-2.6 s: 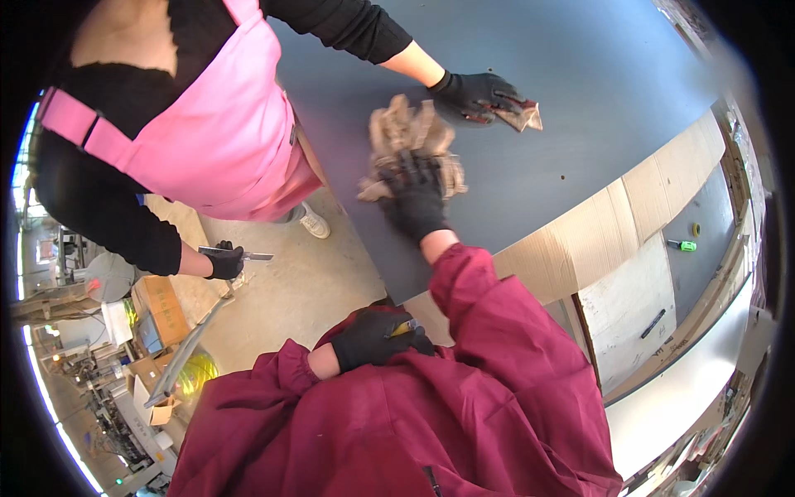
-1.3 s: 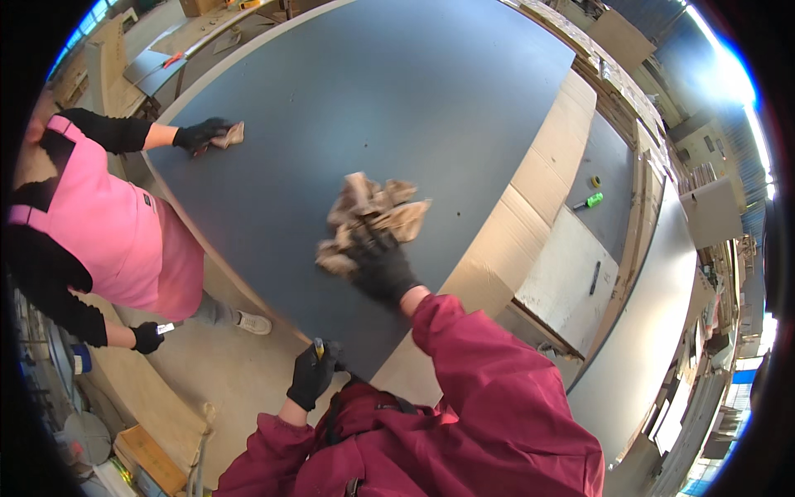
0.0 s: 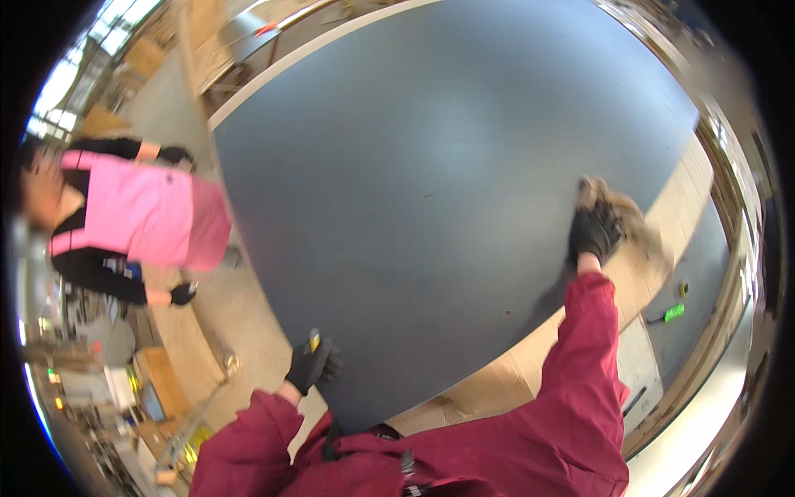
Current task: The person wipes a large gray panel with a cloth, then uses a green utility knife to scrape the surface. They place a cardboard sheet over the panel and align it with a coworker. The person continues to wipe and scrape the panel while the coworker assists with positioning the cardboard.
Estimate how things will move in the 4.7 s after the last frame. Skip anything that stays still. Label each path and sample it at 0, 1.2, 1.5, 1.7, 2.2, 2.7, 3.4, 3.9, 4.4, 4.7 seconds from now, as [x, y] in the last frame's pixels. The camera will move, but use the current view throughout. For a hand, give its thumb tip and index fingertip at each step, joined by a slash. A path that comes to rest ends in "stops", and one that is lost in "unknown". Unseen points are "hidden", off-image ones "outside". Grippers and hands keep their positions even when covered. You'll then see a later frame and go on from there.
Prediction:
beige cloth rag: [621, 216] [327, 246] [286, 173] [272, 143] [270, 155] [375, 205] [481, 82] [311, 68] [209, 157] [223, 138]
yellow utility knife: [314, 340] [214, 341] [202, 298] [193, 287] [199, 243] [219, 158] [217, 161] [221, 146] [200, 134] [210, 133]
left hand: [328, 339]/[331, 353] [220, 337]/[230, 340] [208, 293]/[218, 298] [199, 281]/[208, 287] [206, 238]/[212, 243] [223, 153]/[230, 155] [224, 159]/[228, 164] [226, 143]/[234, 151] [203, 132]/[212, 137] [214, 133]/[222, 135]
right hand: [588, 202]/[605, 191] [294, 269]/[285, 246] [252, 203]/[246, 183] [236, 170]/[233, 153] [243, 208]/[237, 192] [348, 234]/[369, 223] [464, 69]/[491, 76] [291, 89]/[299, 78] [210, 161]/[217, 159] [223, 145]/[228, 145]

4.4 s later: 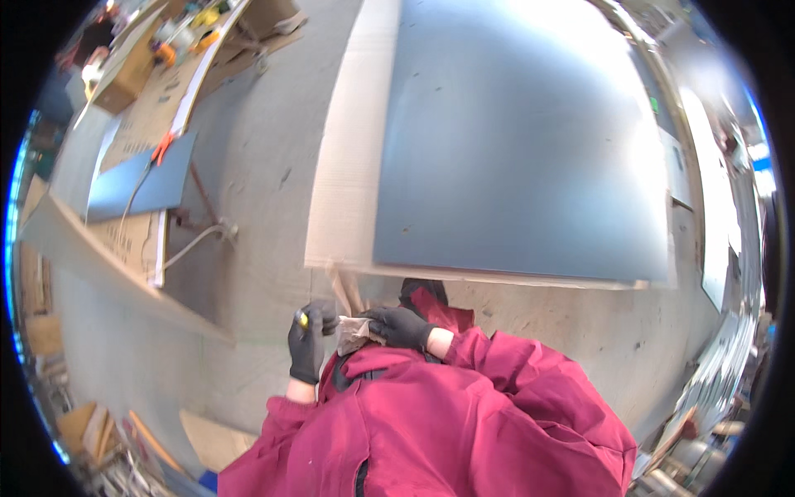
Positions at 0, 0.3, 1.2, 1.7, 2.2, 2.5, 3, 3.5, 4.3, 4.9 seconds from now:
beige cloth rag: [353, 326] [404, 271] [567, 288] [576, 285] [577, 280] [572, 282] [590, 283] [584, 285] [563, 281] [506, 286]
large gray panel: [522, 118] [522, 118] [543, 77] [546, 87] [550, 84] [549, 87] [547, 85] [543, 83] [494, 30] outside
yellow utility knife: [302, 319] [314, 303] [370, 288] [385, 283] [387, 277] [387, 275] [392, 278] [320, 247] [173, 266] hidden
left hand: [313, 310]/[320, 304] [330, 293]/[333, 288] [364, 271]/[372, 263] [373, 265]/[381, 260] [375, 258]/[384, 251] [376, 258]/[384, 253] [378, 259]/[389, 255] [328, 239]/[329, 247] [174, 244]/[183, 243] unknown
right hand: [370, 326]/[363, 317] [430, 273]/[421, 271] [592, 268]/[584, 271] [601, 266]/[592, 277] [601, 262]/[592, 266] [596, 265]/[589, 273] [615, 265]/[607, 275] [610, 268]/[598, 273] [583, 262]/[565, 256] [501, 275]/[491, 256]

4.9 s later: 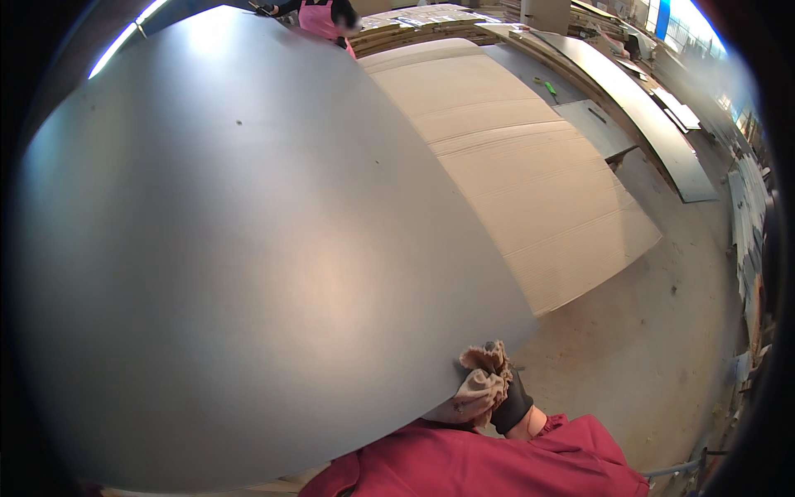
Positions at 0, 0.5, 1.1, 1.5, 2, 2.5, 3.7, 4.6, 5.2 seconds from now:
beige cloth rag: [479, 385] [604, 353] [714, 207] hidden hidden [633, 277] [556, 346] [551, 350] [543, 324]
large gray panel: [248, 224] [272, 131] [546, 64] [543, 73] [558, 108] [504, 151] [417, 242] [449, 225] [455, 200]
yellow utility knife: hidden hidden [464, 329] [518, 339] [521, 339] [430, 367] [307, 394] [456, 462] [354, 389]
right hand: [470, 381]/[458, 368] [545, 346]/[533, 252] [723, 112]/[713, 75] unknown

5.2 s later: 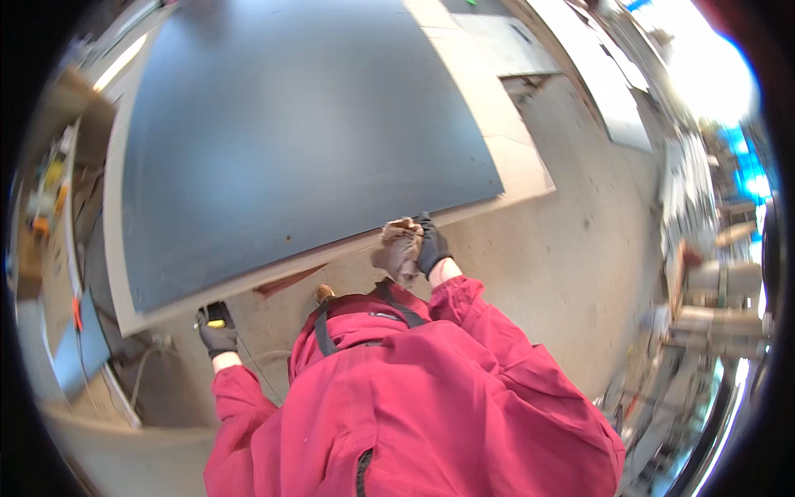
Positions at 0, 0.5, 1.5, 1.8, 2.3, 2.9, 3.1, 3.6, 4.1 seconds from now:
beige cloth rag: [399, 248] [404, 241] [409, 198] [418, 203] [396, 222] [496, 200] [540, 190] [576, 172] [531, 139]
large gray panel: [292, 112] [307, 120] [277, 85] stops
yellow utility knife: [214, 323] [209, 315] [415, 217] [461, 194] [426, 246] [551, 206] [579, 197] [617, 159] [597, 90]
left hand: [200, 311]/[206, 304] [198, 308]/[205, 302] [388, 226]/[395, 230] [438, 227]/[441, 227] [408, 252]/[414, 243] [495, 245]/[501, 231] [553, 229]/[554, 213] [581, 188]/[577, 180] [538, 151]/[542, 152]
right hand: [423, 213]/[406, 221] [428, 214]/[421, 225] [426, 187]/[412, 188] [430, 215]/[420, 193] [404, 236]/[400, 211] [492, 215]/[489, 205] [557, 206]/[547, 205] [598, 180]/[584, 183] [575, 111]/[568, 121]

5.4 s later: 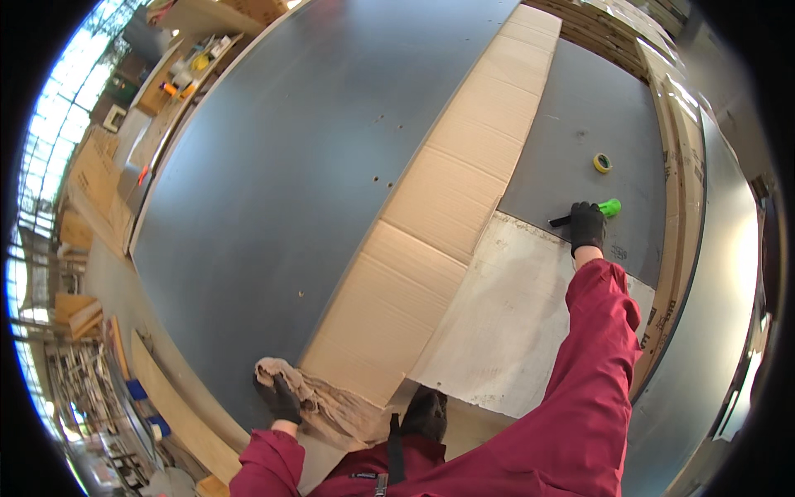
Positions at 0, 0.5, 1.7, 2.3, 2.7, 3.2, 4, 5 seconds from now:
beige cloth rag: [320, 401] [346, 411] [211, 442] [169, 390] [172, 385] [177, 381] [147, 319] [145, 269]
green utility knife: [591, 212] [439, 389] [252, 416] [251, 445] [280, 451] [216, 385] [148, 299] [144, 291]
left hand: [276, 374]/[264, 366] [313, 394]/[302, 381] [202, 439]/[208, 434] [162, 388]/[166, 383] [162, 378]/[170, 375] [169, 378]/[172, 371] [141, 316]/[147, 313] [143, 264]/[148, 263]
right hand: [577, 212]/[576, 211] [478, 353]/[479, 325] [271, 396]/[276, 382] [288, 439]/[302, 432] [317, 445]/[332, 439] [246, 379]/[255, 368] [174, 307]/[176, 291] [168, 298]/[174, 300]

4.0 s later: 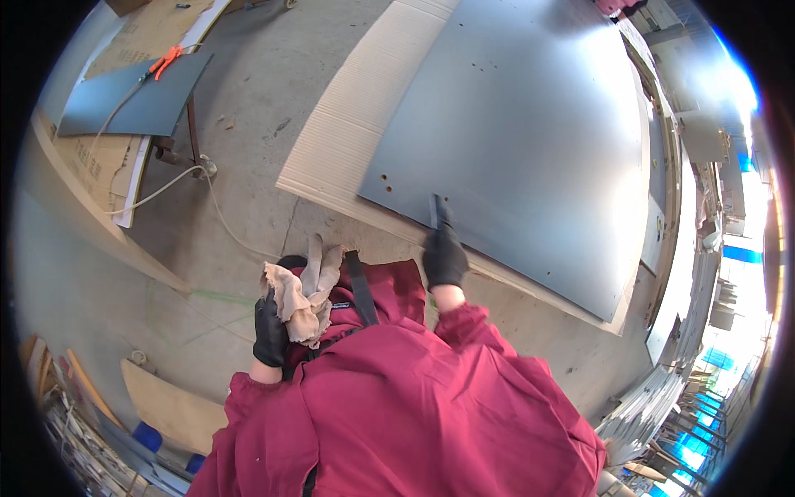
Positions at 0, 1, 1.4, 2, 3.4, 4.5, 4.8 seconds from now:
beige cloth rag: [302, 293] [227, 201] [244, 124] [305, 83] outside outside outside
green utility knife: [436, 226] [370, 245] [352, 220] [346, 212] outside outside outside
left hand: [282, 296]/[288, 283] [218, 191]/[226, 188] [240, 104]/[243, 120] [308, 70]/[310, 79] outside outside outside
right hand: [433, 234]/[443, 206] [375, 229]/[406, 226] [364, 209]/[378, 215] [358, 207]/[381, 219] outside outside outside

